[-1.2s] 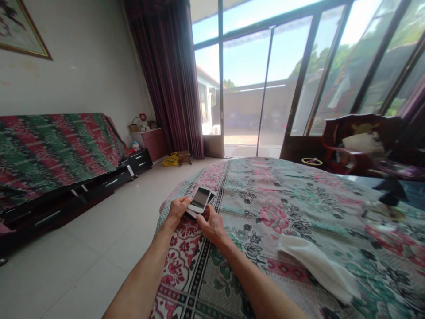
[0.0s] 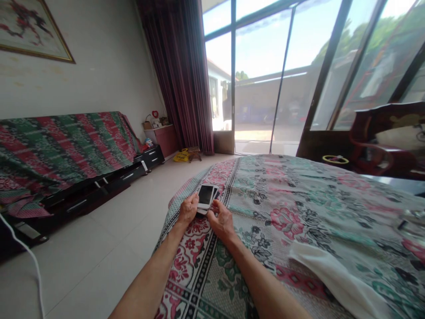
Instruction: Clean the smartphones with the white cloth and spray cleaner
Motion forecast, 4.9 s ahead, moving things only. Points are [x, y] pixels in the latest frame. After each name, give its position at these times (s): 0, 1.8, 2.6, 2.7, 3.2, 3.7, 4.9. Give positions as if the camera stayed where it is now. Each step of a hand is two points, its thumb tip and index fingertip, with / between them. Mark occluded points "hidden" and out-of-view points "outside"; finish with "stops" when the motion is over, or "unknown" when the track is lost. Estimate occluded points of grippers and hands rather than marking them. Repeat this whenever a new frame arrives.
white cloth: [339, 279] [339, 279] [339, 279] [339, 279] [339, 279] [339, 279] [314, 235]
left hand: [197, 197]/[200, 194] [195, 195]/[197, 192] [196, 195]/[199, 191] [196, 195]/[199, 191] [192, 191]/[194, 187] [296, 224]/[297, 223] [310, 232]/[313, 230]

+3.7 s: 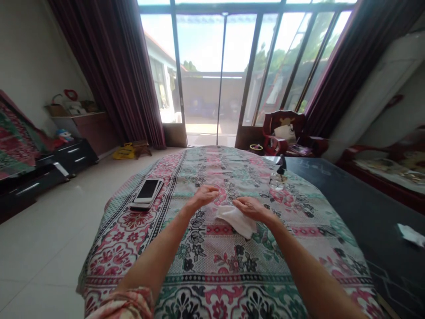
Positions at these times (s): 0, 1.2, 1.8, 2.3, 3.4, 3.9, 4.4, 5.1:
white cloth: [237, 220] [229, 198] [225, 200] [224, 194] [224, 193] [228, 195] [230, 190] [222, 191]
left hand: [219, 194]/[221, 193] [227, 197]/[229, 195] [225, 194]/[226, 195] unknown
right hand: [233, 202]/[241, 212] [236, 184]/[231, 182] [235, 187]/[231, 188] [238, 185]/[233, 183] [230, 191]/[228, 187] [231, 190]/[226, 185] [229, 186]/[228, 186] [226, 191]/[223, 190]

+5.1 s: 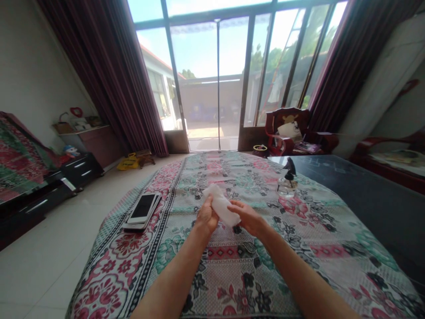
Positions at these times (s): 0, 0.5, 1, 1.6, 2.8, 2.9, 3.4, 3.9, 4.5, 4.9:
white cloth: [222, 206] [225, 202] [226, 202] [226, 202] [221, 197] [221, 197] [218, 197] [220, 197] [224, 200] [223, 198]
clear spray bottle with black nozzle: [288, 182] [288, 182] [288, 182] [287, 179] [261, 204] [263, 202] [242, 239] [239, 240] [243, 235] [251, 230]
right hand: [227, 206]/[224, 203] [234, 203]/[233, 200] [256, 192]/[255, 188] [278, 183]/[294, 176] [253, 197]/[253, 181] [254, 196]/[254, 183] [229, 218]/[225, 214] [224, 219]/[220, 216] [228, 213]/[225, 215] [236, 209]/[235, 213]

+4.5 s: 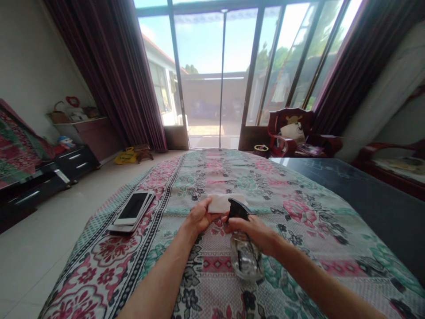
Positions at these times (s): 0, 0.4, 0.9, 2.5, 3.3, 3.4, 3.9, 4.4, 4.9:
white cloth: [224, 203] [223, 200] [223, 200] [220, 195] [222, 197] [222, 198] [230, 235] stops
clear spray bottle with black nozzle: [245, 247] [256, 241] [262, 238] [300, 203] [294, 192] stops
left hand: [212, 198]/[218, 197] [208, 196]/[213, 193] [207, 196]/[212, 193] [205, 194]/[208, 191] [205, 194]/[209, 192] [206, 194]/[209, 192] [219, 207]/[223, 211] [218, 208]/[222, 207] [190, 204]/[195, 210]
right hand: [229, 220]/[225, 221] [239, 215]/[236, 219] [244, 211]/[243, 214] [292, 195]/[298, 182] [293, 189]/[317, 179] [304, 189]/[323, 177] [228, 212]/[219, 216] [226, 222]/[221, 218] [239, 208]/[241, 197]

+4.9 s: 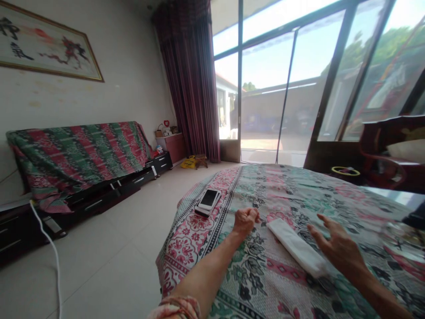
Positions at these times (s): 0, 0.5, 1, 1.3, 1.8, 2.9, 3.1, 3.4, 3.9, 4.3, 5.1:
small white smartphone: [209, 199] [209, 199] [210, 198] [210, 199] [255, 221] [268, 222] [284, 231] [290, 238] [289, 239] [289, 239] [286, 234]
white cloth: [297, 247] [297, 247] [297, 247] [297, 247] [297, 247] [316, 235] [316, 214] [306, 219] [288, 223] stops
left hand: [255, 208]/[258, 216] [216, 206]/[205, 197] [216, 206]/[207, 197] [216, 206]/[208, 194] [256, 232]/[252, 214] [269, 234]/[264, 214] [288, 249]/[278, 219] [295, 260]/[286, 226] [291, 256]/[288, 240] [286, 253]/[287, 237] [288, 249]/[285, 236]
right hand: [311, 226]/[312, 217] [225, 202]/[224, 195] [215, 196]/[215, 188] [220, 194]/[218, 187] [271, 215]/[265, 209] [319, 227]/[310, 222] [326, 222]/[320, 215] [314, 227]/[306, 221] [297, 239]/[292, 236] [297, 234]/[287, 226] [292, 232]/[283, 226]

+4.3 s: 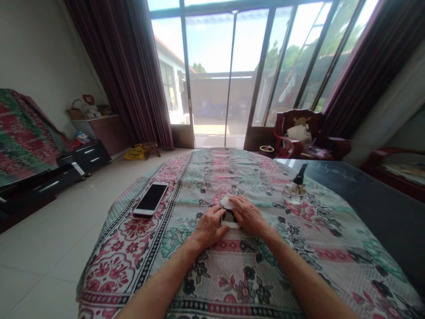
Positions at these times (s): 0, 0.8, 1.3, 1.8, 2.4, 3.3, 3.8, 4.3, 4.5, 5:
white cloth: [227, 203] [226, 203] [224, 207] [228, 197] [249, 204] [245, 205] [249, 208] [249, 208] [254, 207] [250, 204]
right hand: [235, 209]/[228, 204] [232, 208]/[225, 205] [227, 209]/[222, 207] [225, 196]/[221, 198] [226, 202]/[222, 204] [223, 205]/[218, 205] [225, 208]/[220, 210] [224, 201]/[221, 203] [230, 200]/[227, 203] [225, 199]/[222, 203]

